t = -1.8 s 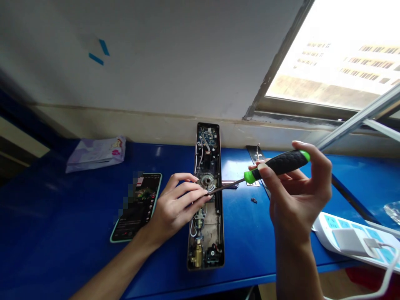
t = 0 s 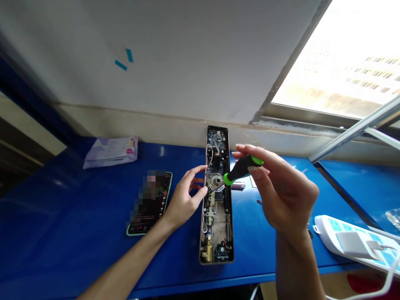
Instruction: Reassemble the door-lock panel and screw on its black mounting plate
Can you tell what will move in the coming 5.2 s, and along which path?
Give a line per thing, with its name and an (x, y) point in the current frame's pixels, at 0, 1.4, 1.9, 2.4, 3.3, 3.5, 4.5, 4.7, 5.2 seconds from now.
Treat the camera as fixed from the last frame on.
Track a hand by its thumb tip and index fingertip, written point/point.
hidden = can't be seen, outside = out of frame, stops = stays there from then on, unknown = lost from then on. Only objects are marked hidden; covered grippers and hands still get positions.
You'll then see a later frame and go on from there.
right hand: (250, 170)/(250, 146) (244, 171)/(247, 151) (246, 172)/(251, 151) (254, 169)/(250, 148) (241, 174)/(244, 154) (243, 180)/(242, 151) (245, 182)/(241, 153) (233, 182)/(238, 159) (235, 181)/(238, 159)

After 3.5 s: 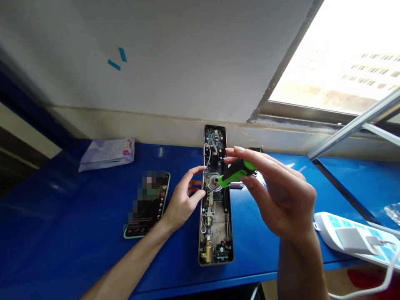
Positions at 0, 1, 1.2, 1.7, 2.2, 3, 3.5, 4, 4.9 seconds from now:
green and black screwdriver: (233, 173) (233, 175) (235, 177) (234, 178) (235, 182) (236, 185) (238, 181) (234, 184) (234, 179)
right hand: (240, 180)/(237, 151) (242, 182)/(236, 153) (230, 183)/(233, 159) (231, 181)/(234, 159) (230, 186)/(231, 163) (236, 190)/(234, 169) (237, 187)/(238, 164) (232, 187)/(228, 167) (235, 190)/(232, 159)

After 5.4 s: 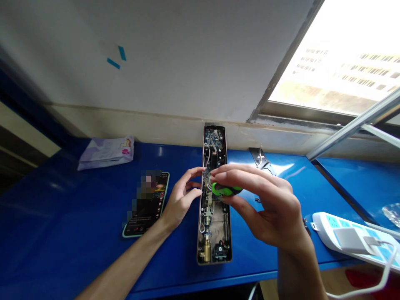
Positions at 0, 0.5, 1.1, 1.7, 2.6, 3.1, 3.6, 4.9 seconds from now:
green and black screwdriver: (224, 189) (229, 190) (264, 178) (249, 193) (237, 199) stops
door-lock panel housing: (214, 199) (214, 198) (215, 194) (215, 194) (215, 197) (217, 199) (217, 201) (221, 208)
left hand: (203, 189)/(206, 172) (202, 191)/(206, 172) (203, 188)/(206, 173) (203, 186)/(206, 173) (207, 182)/(203, 165) (207, 185)/(198, 162) (207, 185)/(195, 161) (230, 177)/(237, 174)
right hand: (228, 196)/(214, 177) (229, 198)/(224, 182) (261, 181)/(285, 161) (242, 186)/(255, 193) (231, 196)/(235, 197) (231, 196)/(234, 197) (232, 189)/(237, 200) (289, 163)/(282, 165)

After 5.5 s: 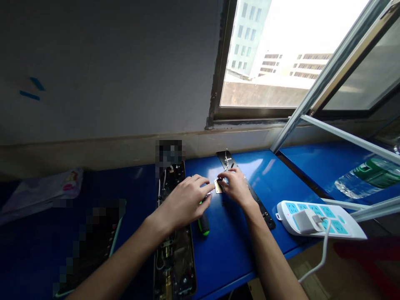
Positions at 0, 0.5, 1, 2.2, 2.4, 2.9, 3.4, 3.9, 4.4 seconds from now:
door-lock panel housing: (174, 233) (174, 233) (174, 233) (174, 233) (174, 233) (174, 233) (174, 233) (174, 233) (177, 215)
small square metal plate: (219, 185) (210, 184) (171, 211) hidden hidden hidden hidden (176, 217) (176, 217)
white wrapped cable: (229, 162) (229, 162) (229, 162) (229, 162) (231, 176) (226, 190) (178, 217) (206, 193) (229, 185)
left hand: (210, 195)/(215, 192) (168, 195)/(176, 183) (153, 199)/(165, 192) (179, 205)/(191, 196) (198, 201)/(206, 198) (210, 187)/(218, 173) (182, 182)/(187, 175) (183, 175)/(186, 170) (164, 162)/(162, 149)
right hand: (217, 179)/(218, 172) (212, 178)/(209, 172) (171, 206)/(164, 203) (221, 183)/(219, 176) (227, 185)/(230, 179) (224, 191)/(223, 189) (196, 170)/(183, 161) (184, 151)/(175, 149) (182, 160)/(181, 162)

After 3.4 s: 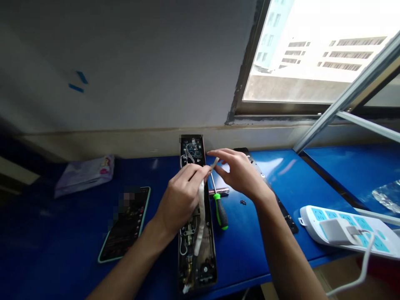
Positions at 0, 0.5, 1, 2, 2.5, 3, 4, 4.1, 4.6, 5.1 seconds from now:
door-lock panel housing: (196, 217) (196, 217) (196, 205) (197, 202) (196, 201) (196, 199) (194, 197) (194, 197) (193, 196) (194, 188)
white wrapped cable: (202, 208) (230, 187) (254, 182) (233, 183) (240, 179) (229, 182) (215, 188) (216, 189) (213, 188) (216, 194)
left hand: (206, 175)/(211, 168) (210, 168)/(214, 163) (187, 154)/(185, 141) (191, 162)/(190, 143) (191, 164)/(190, 144) (192, 159)/(189, 143) (193, 157)/(191, 142) (193, 156)/(191, 142) (194, 156)/(190, 141) (192, 158)/(200, 144)
right hand: (218, 164)/(205, 154) (207, 144)/(198, 141) (205, 153)/(203, 155) (201, 162)/(197, 164) (209, 156)/(206, 159) (208, 154)/(200, 154) (205, 157)/(199, 156) (205, 157)/(199, 157) (204, 160)/(197, 160) (208, 160)/(200, 154)

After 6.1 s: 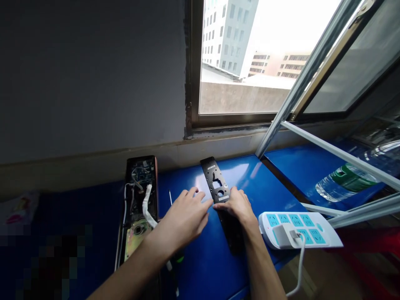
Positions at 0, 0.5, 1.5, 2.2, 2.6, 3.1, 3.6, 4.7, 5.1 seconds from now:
white wrapped cable: (149, 217) (149, 217) (128, 198) (132, 212) (113, 218) (133, 241) (137, 243) stops
long black mounting plate: (224, 204) (215, 201) (158, 215) (135, 233) (137, 231) (131, 239) (125, 240) (121, 249) (123, 249)
left hand: (204, 212)/(209, 209) (170, 228)/(172, 225) (103, 202)/(110, 208) (101, 206)/(116, 213) (65, 216)/(97, 207) (77, 214)/(130, 201) (116, 207)/(129, 207) (128, 209)/(131, 216) (125, 209)/(129, 214)
right hand: (223, 198)/(228, 192) (209, 192)/(218, 192) (158, 209)/(177, 202) (135, 223)/(160, 210) (137, 224)/(160, 218) (131, 235)/(156, 226) (135, 224)/(152, 217) (132, 227)/(155, 217) (133, 227)/(153, 219)

